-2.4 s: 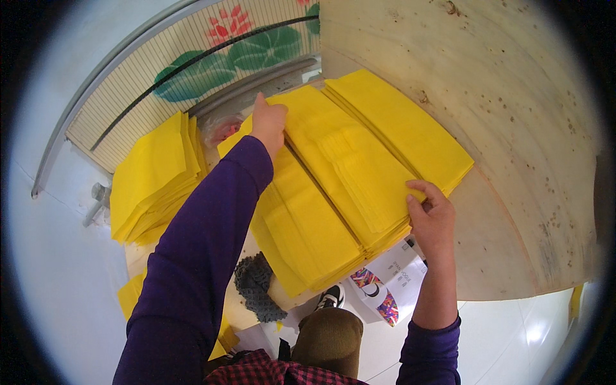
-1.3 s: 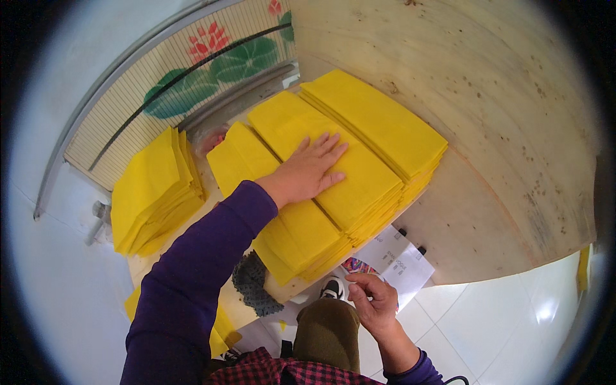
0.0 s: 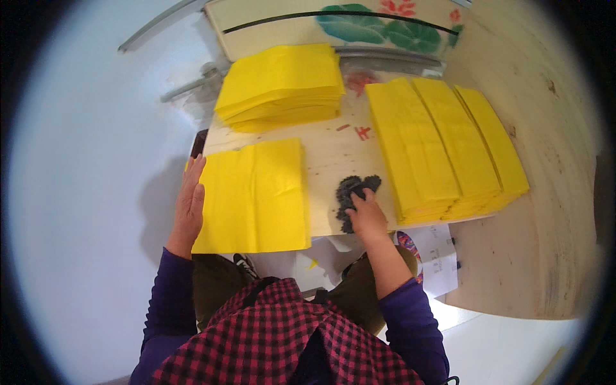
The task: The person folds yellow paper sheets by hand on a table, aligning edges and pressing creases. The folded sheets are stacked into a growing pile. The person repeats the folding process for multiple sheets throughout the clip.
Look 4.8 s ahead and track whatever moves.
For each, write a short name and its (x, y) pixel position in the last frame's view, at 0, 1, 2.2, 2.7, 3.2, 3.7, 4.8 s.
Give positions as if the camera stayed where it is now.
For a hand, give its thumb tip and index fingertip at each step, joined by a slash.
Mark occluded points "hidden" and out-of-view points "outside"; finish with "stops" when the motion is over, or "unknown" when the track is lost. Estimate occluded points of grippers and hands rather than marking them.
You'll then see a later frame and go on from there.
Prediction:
left hand: (201, 185)/(204, 160) (169, 244)/(172, 230) (173, 240)/(174, 229) (185, 223)/(190, 219) (190, 190)/(191, 184) (189, 191)/(192, 185) (192, 205)/(195, 199)
right hand: (351, 209)/(353, 202) (362, 209)/(363, 212) (323, 227)/(327, 210) (290, 203)/(285, 199) (296, 167)/(297, 160) (300, 170)/(301, 163) (296, 189)/(295, 181)

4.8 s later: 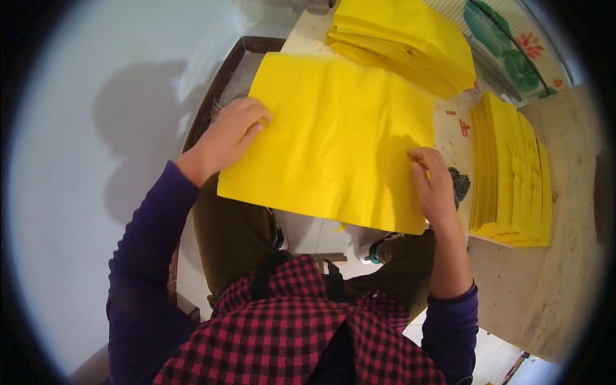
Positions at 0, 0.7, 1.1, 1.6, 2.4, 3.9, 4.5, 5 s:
left hand: (256, 125)/(264, 117) (258, 99)/(265, 94) (264, 110)/(271, 106) (262, 115)/(270, 109) (249, 131)/(259, 126) (245, 135)/(251, 132) (248, 143)/(253, 132) (252, 162)/(257, 145)
right hand: (419, 162)/(416, 151) (418, 142)/(421, 131) (411, 147)/(412, 137) (418, 145)/(419, 137) (414, 167)/(414, 155) (422, 193)/(418, 180) (418, 190)/(419, 172) (396, 194)/(402, 176)

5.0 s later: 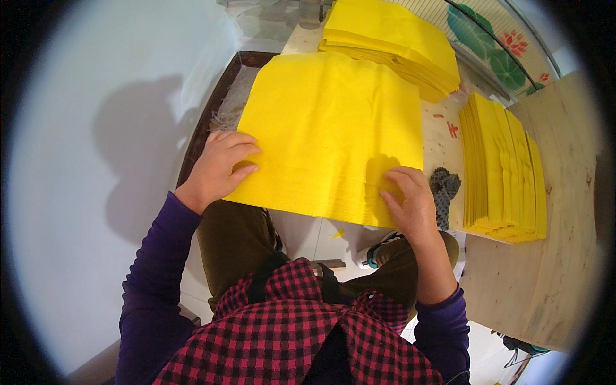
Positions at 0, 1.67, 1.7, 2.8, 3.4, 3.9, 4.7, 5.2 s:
left hand: (250, 167)/(255, 152) (233, 162)/(236, 155) (233, 162)/(236, 156) (230, 167)/(235, 161) (228, 167)/(232, 160) (228, 167)/(232, 160) (227, 167)/(230, 160) (230, 173)/(233, 160)
right hand: (387, 194)/(391, 176) (402, 194)/(403, 186) (403, 194)/(403, 186) (415, 191)/(415, 194) (415, 202)/(419, 193) (414, 201)/(416, 196) (416, 205)/(418, 202) (417, 205)/(418, 202)

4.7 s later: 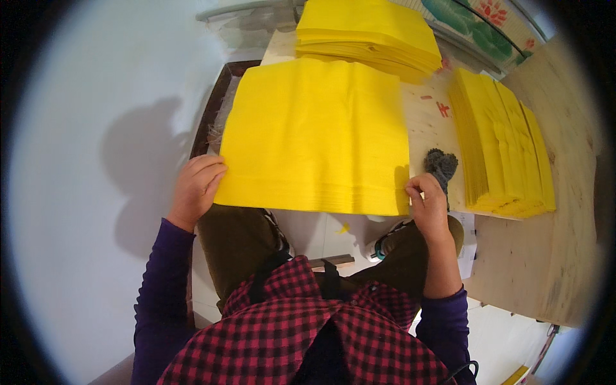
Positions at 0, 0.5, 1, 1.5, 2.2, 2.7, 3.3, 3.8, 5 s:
left hand: (220, 174)/(222, 167) (223, 179)/(224, 167) (270, 185)/(271, 175) (269, 186)/(271, 176) (271, 184)/(272, 171) (272, 187)/(274, 171) (300, 188)/(300, 169) (258, 184)/(263, 171) (182, 140)/(202, 127)
right hand: (411, 189)/(412, 186) (412, 190)/(412, 186) (414, 189)/(414, 185) (387, 193)/(388, 183) (354, 189)/(352, 179) (355, 183)/(354, 176) (353, 180)/(354, 174) (356, 186)/(356, 179) (393, 180)/(400, 157)

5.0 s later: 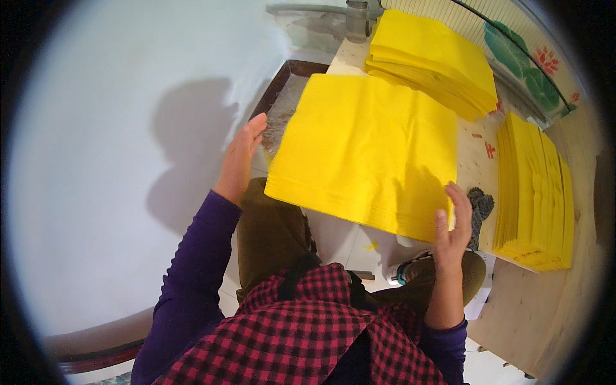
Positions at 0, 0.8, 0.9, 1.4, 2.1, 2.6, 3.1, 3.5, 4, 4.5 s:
stack of flat yellow paper sheets: (369, 154) (373, 154) (373, 152) (373, 153) (380, 150) (381, 152) stops
left hand: (244, 125)/(264, 117) (287, 114)/(303, 115) (284, 113)/(297, 113) (283, 113)/(286, 96) (420, 221)/(434, 194) (417, 236)/(432, 195) (414, 241)/(432, 195) (411, 243)/(433, 196) (410, 225)/(431, 197) (411, 220)/(423, 197)
right hand: (438, 210)/(448, 190) (452, 208)/(454, 193) (453, 206)/(455, 192) (461, 209)/(454, 196) (421, 235)/(434, 207) (425, 242)/(434, 207) (429, 237)/(436, 207) (425, 228)/(448, 202) (453, 214)/(469, 198) (465, 208)/(469, 210)

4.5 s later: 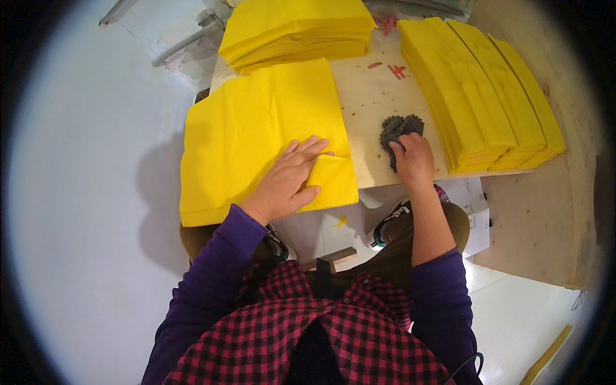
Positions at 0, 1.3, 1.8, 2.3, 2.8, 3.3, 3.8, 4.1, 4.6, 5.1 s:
right hand: (394, 145)/(401, 144) (346, 188)/(347, 184) (340, 178)/(344, 177) (335, 171)/(337, 170) (348, 180)/(347, 166) (348, 176)/(349, 170) (355, 177)/(353, 166) (349, 179)/(350, 149) (338, 171)/(338, 162) (390, 147)/(395, 143)

